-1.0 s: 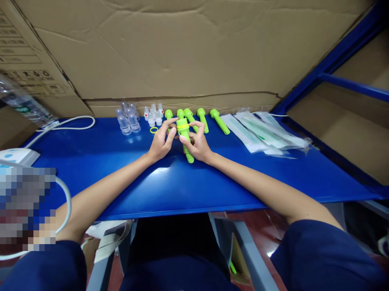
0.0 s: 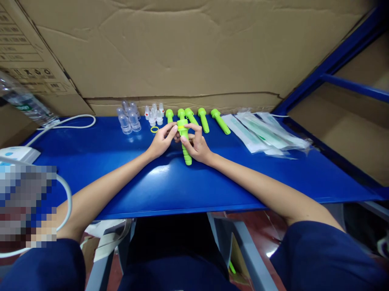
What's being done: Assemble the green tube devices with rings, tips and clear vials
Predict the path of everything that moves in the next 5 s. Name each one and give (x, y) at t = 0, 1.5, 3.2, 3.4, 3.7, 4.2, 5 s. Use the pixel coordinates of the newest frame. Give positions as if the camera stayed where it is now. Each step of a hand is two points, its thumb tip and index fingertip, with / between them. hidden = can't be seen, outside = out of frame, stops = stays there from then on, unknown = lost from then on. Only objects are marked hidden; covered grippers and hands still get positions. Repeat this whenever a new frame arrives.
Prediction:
green microphone-shaped tube: (185, 142) (214, 120) (206, 120) stops
yellow plastic ring: (182, 128) (214, 111) (204, 114) stops
left hand: (180, 127)/(178, 133) (182, 133)/(180, 131) (162, 124)/(165, 124) (159, 127)/(162, 125) (155, 134)/(156, 130) (153, 134)/(157, 132) (156, 134)/(156, 135)
right hand: (180, 140)/(182, 127) (207, 115)/(214, 106) (230, 105)/(237, 75) unknown

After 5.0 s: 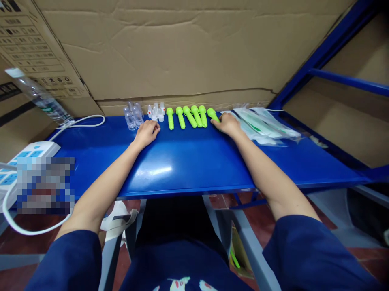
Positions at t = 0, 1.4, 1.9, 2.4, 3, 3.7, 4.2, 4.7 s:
green microphone-shaped tube: (215, 118) (217, 122) (217, 124) (217, 117) (182, 137) (181, 140) (184, 140) (185, 140)
left hand: (158, 129)/(159, 131) (173, 129)/(174, 132) (172, 126)/(173, 129) (169, 123)/(168, 123) (172, 120)/(171, 121) (176, 122)/(175, 122) (178, 129)/(178, 119) (179, 127)/(176, 120)
right hand: (211, 121)/(219, 119) (209, 128)/(219, 114) (209, 121)/(216, 112) (214, 114)/(220, 103) (173, 135)/(178, 122) (172, 139)/(176, 124) (176, 138)/(175, 121) (175, 138)/(179, 126)

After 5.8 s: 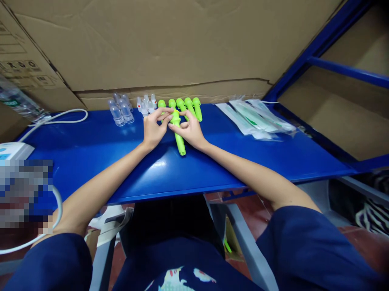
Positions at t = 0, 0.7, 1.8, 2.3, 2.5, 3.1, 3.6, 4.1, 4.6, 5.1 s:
right hand: (166, 126)/(175, 117) (170, 124)/(175, 112) (167, 129)/(174, 110) (167, 129)/(173, 113) (166, 129)/(174, 110) (168, 129)/(174, 112) (167, 129)/(174, 118) (168, 132)/(175, 117) stops

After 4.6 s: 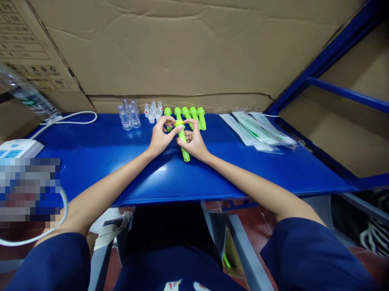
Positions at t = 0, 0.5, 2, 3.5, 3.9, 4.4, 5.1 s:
left hand: (184, 126)/(175, 123) (184, 126)/(175, 124) (185, 127)/(178, 124) (186, 126)/(179, 123) (177, 122)/(173, 118) (179, 124)/(174, 121) (179, 127)/(176, 127)
right hand: (175, 140)/(182, 125) (175, 140)/(183, 128) (172, 139)/(183, 129) (172, 137)/(185, 125) (181, 128)/(180, 117) (174, 137)/(184, 116) (177, 139)/(182, 126)

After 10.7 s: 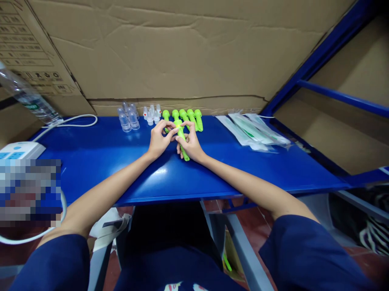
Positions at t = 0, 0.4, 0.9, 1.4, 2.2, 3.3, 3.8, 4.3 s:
green microphone-shaped tube: (182, 140) (183, 135) (175, 134) (172, 134) (175, 131) (184, 124) (183, 126) (184, 127)
yellow plastic ring: (179, 127) (179, 122) (169, 129) (169, 129) (169, 129) (177, 120) (178, 124) (178, 124)
small white plastic tip: (157, 119) (157, 119) (157, 119) (157, 119) (157, 119) (157, 119) (155, 128) (157, 128)
left hand: (177, 128)/(176, 128) (177, 123)/(173, 124) (177, 124)/(177, 124) (170, 120)/(167, 128) (162, 118)/(160, 125) (149, 124)/(151, 118) (157, 122)/(158, 120) (158, 135)/(161, 121)
right hand: (172, 137)/(180, 128) (173, 135)/(182, 125) (173, 141)/(174, 126) (173, 140)/(171, 128) (176, 136)/(175, 128) (183, 129)/(184, 122) stops

